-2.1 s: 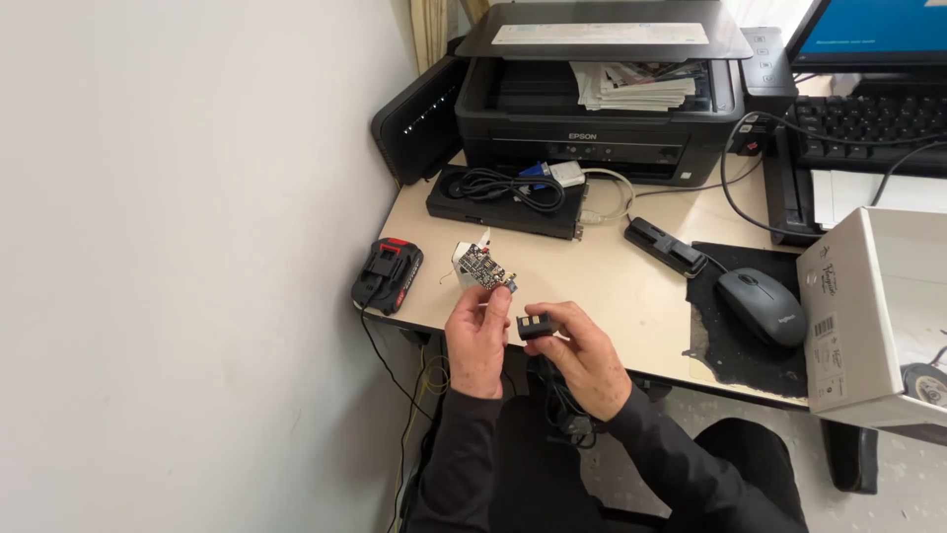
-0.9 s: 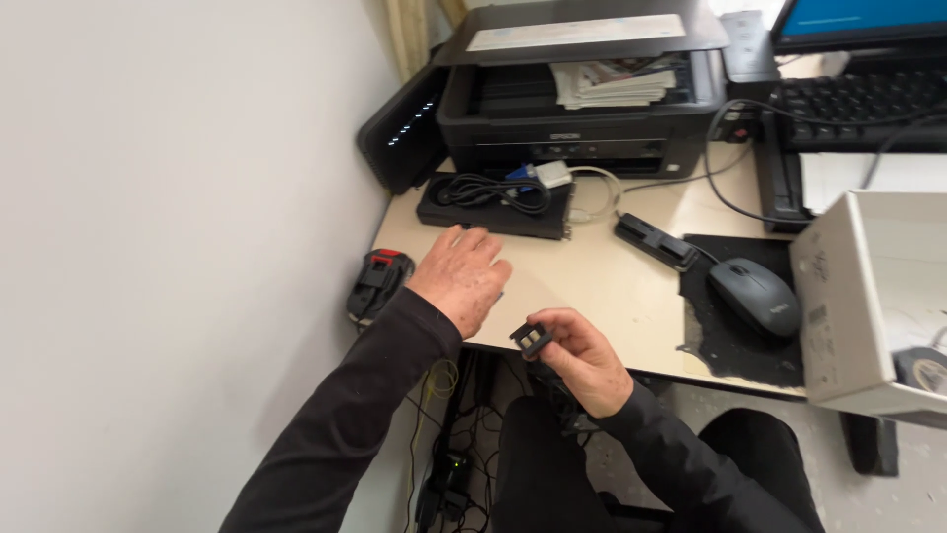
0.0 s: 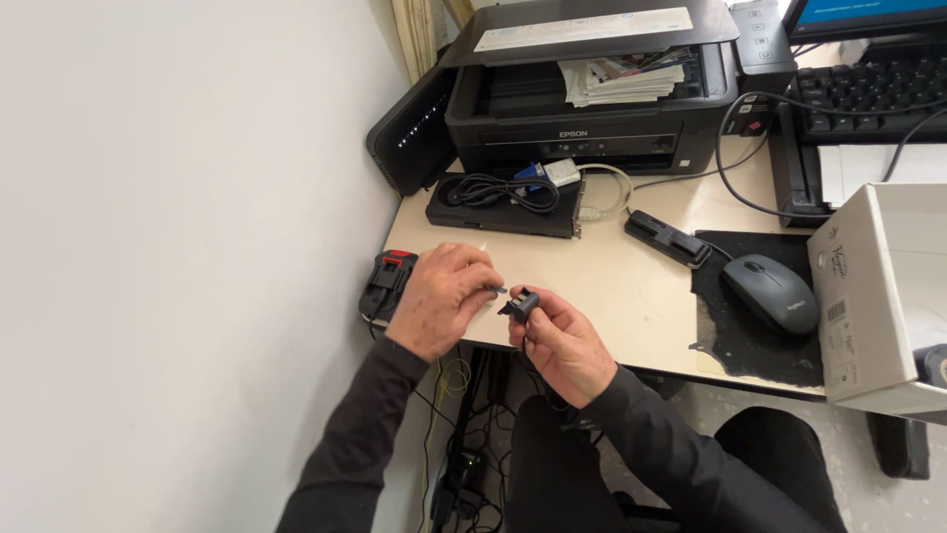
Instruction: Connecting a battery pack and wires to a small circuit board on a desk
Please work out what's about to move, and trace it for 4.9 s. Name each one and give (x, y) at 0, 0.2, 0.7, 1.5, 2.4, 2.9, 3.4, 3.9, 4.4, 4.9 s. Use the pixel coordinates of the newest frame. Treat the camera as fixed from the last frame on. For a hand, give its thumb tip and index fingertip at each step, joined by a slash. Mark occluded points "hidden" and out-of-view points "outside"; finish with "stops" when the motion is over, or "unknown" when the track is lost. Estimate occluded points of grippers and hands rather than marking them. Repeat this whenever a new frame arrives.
white battery pack with wired circuit board: (482, 266) (480, 265) (475, 254) (474, 266) (465, 281) (465, 283) (466, 280) (460, 282) (458, 280) (466, 279)
black charger connector with cable: (521, 306) (512, 299) (505, 286) (486, 285) (465, 310) (463, 312) (467, 308) (459, 311) (465, 311) (474, 322)
left hand: (500, 291)/(497, 288) (496, 293)/(496, 290) (496, 293)/(501, 290) (478, 303)/(498, 279) (492, 338)/(469, 320) (493, 333)/(475, 322) (514, 379)/(509, 396) (634, 455)/(630, 431) (618, 421)/(609, 397) (591, 416)/(587, 410)
right hand: (533, 314)/(517, 292) (526, 310)/(511, 288) (520, 308)/(504, 289) (500, 329)/(488, 297) (502, 337)/(489, 304) (504, 334)/(492, 308) (505, 330)/(496, 294) (499, 325)/(490, 284) (499, 322)/(488, 284) (506, 313)/(489, 278)

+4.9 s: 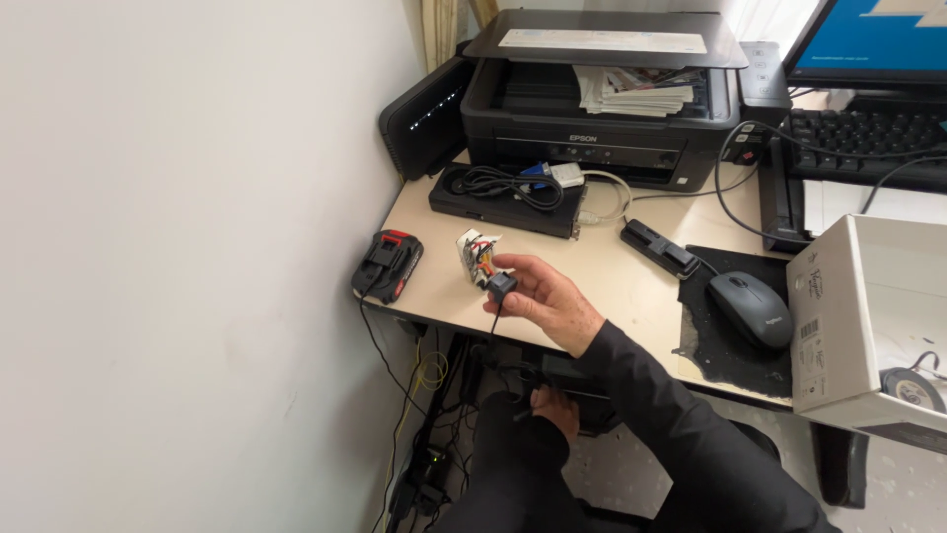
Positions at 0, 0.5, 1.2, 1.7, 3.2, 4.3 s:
black charger connector with cable: (500, 284) (496, 291) (474, 299) (474, 299) (531, 273) hidden
black power adapter brick: (527, 410) (556, 417) (581, 351) (618, 310) (576, 279) (576, 279)
left hand: (566, 417)/(562, 411) (537, 390)/(549, 386) (564, 352)/(578, 333) (490, 327)/(455, 313) (535, 309)/(527, 283) (539, 302)/(529, 271)
right hand: (508, 297)/(494, 263) (490, 310)/(483, 251) (565, 375)/(557, 312) (637, 309)/(620, 289) (556, 255)/(551, 238) (509, 247)/(517, 259)

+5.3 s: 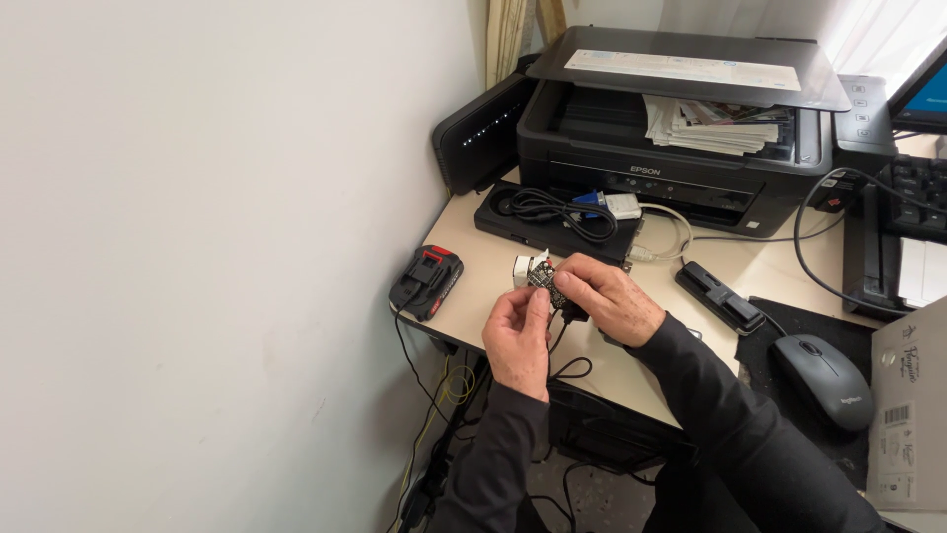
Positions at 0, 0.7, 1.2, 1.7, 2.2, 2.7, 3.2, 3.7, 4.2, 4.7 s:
left hand: (544, 289)/(542, 291) (554, 285)/(555, 292) (555, 288)/(557, 295) (561, 305)/(559, 301) stops
right hand: (557, 273)/(555, 289) (552, 278)/(559, 281) (552, 279)/(557, 281) (558, 277)/(556, 281) (564, 299)/(562, 289) (570, 298)/(566, 289) (569, 297)/(565, 286) (557, 285)/(557, 277) (551, 275)/(559, 285) (553, 272)/(561, 287)

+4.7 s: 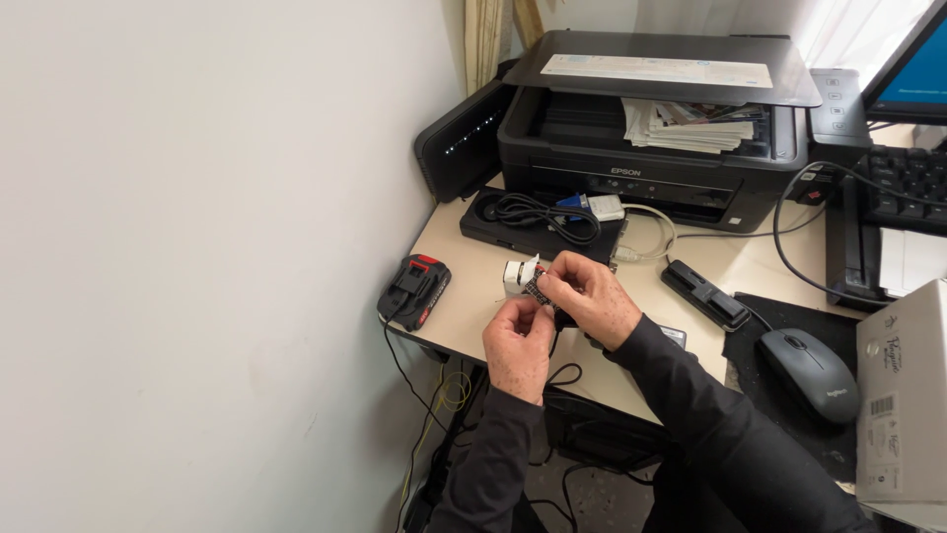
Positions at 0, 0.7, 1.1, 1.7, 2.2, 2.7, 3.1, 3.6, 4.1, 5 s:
white battery pack with wired circuit board: (525, 278) (524, 285) (533, 286) (536, 289) (539, 289) (540, 290) (538, 288) (538, 288) (529, 286) (516, 296)
left hand: (549, 308)/(549, 309) (497, 308)/(501, 300) (530, 276)/(520, 279) (540, 281)/(530, 283) (538, 280)/(532, 283) (543, 281)/(535, 284) (543, 280)/(534, 283) (547, 275)/(535, 277) (541, 317)/(531, 271) (503, 306)/(502, 277)
right hand: (541, 277)/(550, 291) (546, 302)/(543, 297) (551, 302)/(549, 292) (555, 304)/(551, 296) (562, 297)/(551, 293) (562, 305)/(550, 296) (551, 305)/(550, 299) (553, 302)/(552, 300) (559, 296)/(555, 296) (566, 320)/(562, 310)

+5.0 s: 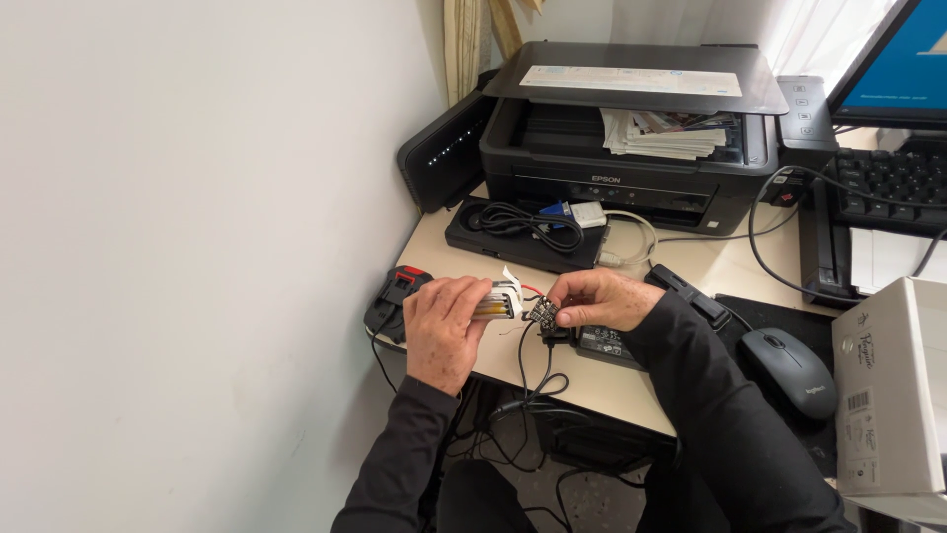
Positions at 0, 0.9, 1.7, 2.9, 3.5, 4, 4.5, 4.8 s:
white battery pack with wired circuit board: (503, 302) (503, 316) (509, 321) (545, 324) (554, 317) (557, 319) (554, 315) (547, 314)
left hand: (490, 313)/(487, 284) (511, 337)/(494, 307) (514, 337)/(509, 303) (545, 336)/(549, 290) (554, 321)/(556, 285) (549, 320)/(561, 289) (547, 323)/(559, 284) (550, 329)/(545, 293)
right hand: (553, 324)/(549, 315) (548, 337)/(542, 326) (542, 352)/(532, 306) (568, 333)/(572, 333) (579, 316)/(578, 317) (580, 323)/(580, 321) (582, 313)/(582, 312) (574, 312)/(576, 312)

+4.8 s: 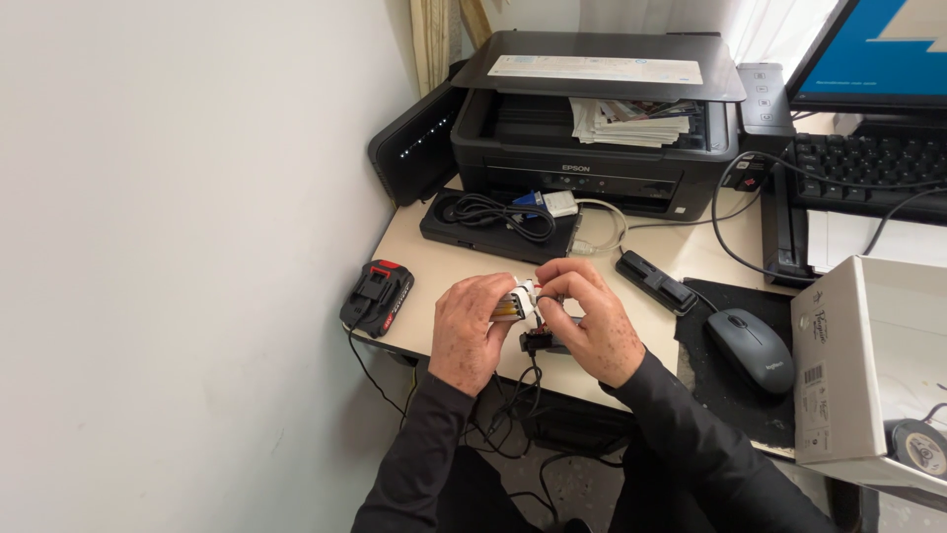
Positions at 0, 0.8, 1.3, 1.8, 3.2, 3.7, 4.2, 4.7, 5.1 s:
white battery pack with wired circuit board: (516, 302) (507, 306) (510, 307) (514, 308) (507, 319) (501, 315) (494, 312) (506, 322) (504, 326)
left hand: (520, 317)/(514, 281) (515, 321)/(508, 288) (512, 319)/(507, 287) (510, 311)/(514, 285) (514, 326)/(508, 296) (519, 329)/(505, 292) (511, 334)/(504, 284) (510, 336)/(505, 297) (506, 336)/(507, 301)
right hand: (542, 298)/(543, 299) (526, 304)/(527, 304) (533, 303)/(534, 304) (535, 305)/(539, 307) (532, 319)/(532, 319) (534, 314)/(532, 316) (529, 318)/(528, 315) (531, 321)/(526, 317) (528, 324)/(526, 325)

